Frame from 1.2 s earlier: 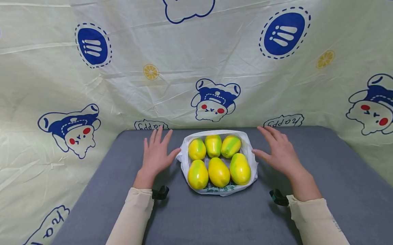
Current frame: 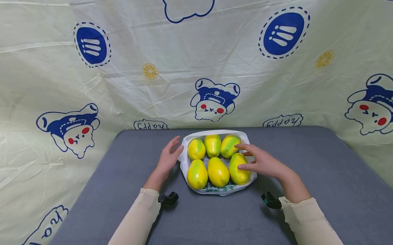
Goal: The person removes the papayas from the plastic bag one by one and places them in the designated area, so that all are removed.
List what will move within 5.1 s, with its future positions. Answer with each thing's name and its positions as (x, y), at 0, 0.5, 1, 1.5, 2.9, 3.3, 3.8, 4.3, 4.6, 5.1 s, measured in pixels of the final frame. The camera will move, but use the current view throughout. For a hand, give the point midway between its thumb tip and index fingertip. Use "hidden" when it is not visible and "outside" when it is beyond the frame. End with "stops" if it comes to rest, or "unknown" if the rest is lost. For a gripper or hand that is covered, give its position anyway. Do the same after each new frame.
yellow-green papaya: (239, 169) (239, 170) (240, 170) (242, 169) (272, 142) (271, 145) (270, 148) (270, 148) (272, 148) (275, 148)
right hand: (242, 156) (241, 166) (241, 169) (243, 166) (274, 140) (272, 145) (271, 148) (272, 147) (273, 145) (273, 136)

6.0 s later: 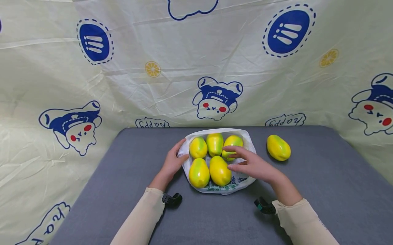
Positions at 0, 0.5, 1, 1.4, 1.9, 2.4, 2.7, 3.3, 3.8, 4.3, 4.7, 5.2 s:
yellow-green papaya: (220, 171) (220, 171) (220, 171) (221, 170) (234, 153) (261, 132) (276, 127) (295, 132) (304, 139) (304, 147) (301, 150) (300, 151)
right hand: (231, 157) (223, 166) (221, 169) (222, 168) (236, 152) (265, 131) (279, 125) (299, 127) (308, 134) (308, 141) (305, 144) (303, 144)

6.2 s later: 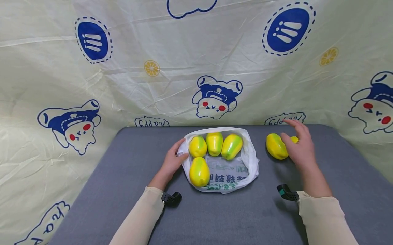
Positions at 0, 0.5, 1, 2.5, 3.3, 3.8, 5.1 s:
yellow-green papaya: (200, 172) (200, 172) (200, 172) (201, 173) (203, 174) (209, 163) (285, 159)
right hand: (289, 126) (259, 130) (226, 149) (205, 172) (208, 174) (214, 164) (289, 157)

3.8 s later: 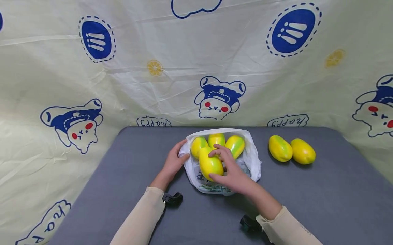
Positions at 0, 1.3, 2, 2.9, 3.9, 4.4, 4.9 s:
yellow-green papaya: (211, 164) (289, 161) (303, 167) (301, 171) stops
right hand: (216, 165) (292, 159) (305, 165) (304, 167) (276, 146) (260, 141) (257, 145)

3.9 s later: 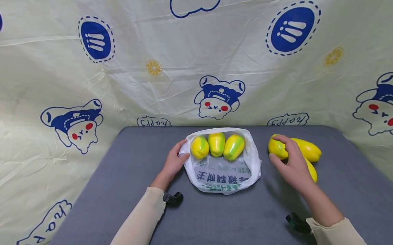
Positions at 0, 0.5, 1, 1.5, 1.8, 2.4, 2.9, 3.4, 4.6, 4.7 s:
left hand: (196, 146) (196, 146) (196, 146) (195, 146) (194, 144) (193, 130) (212, 133) (211, 137) (213, 145) (213, 145)
right hand: (277, 145) (260, 140) (258, 144) (260, 145) (258, 146) (258, 147) stops

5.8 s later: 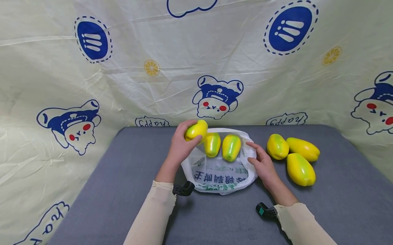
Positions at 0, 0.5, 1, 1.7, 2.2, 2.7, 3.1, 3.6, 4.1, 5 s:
yellow-green papaya: (196, 131) (171, 126) (159, 134) (157, 140) (155, 143) stops
left hand: (206, 128) (178, 123) (165, 129) (164, 135) (162, 137) (161, 137) (156, 135) (161, 125) (180, 122) (210, 133)

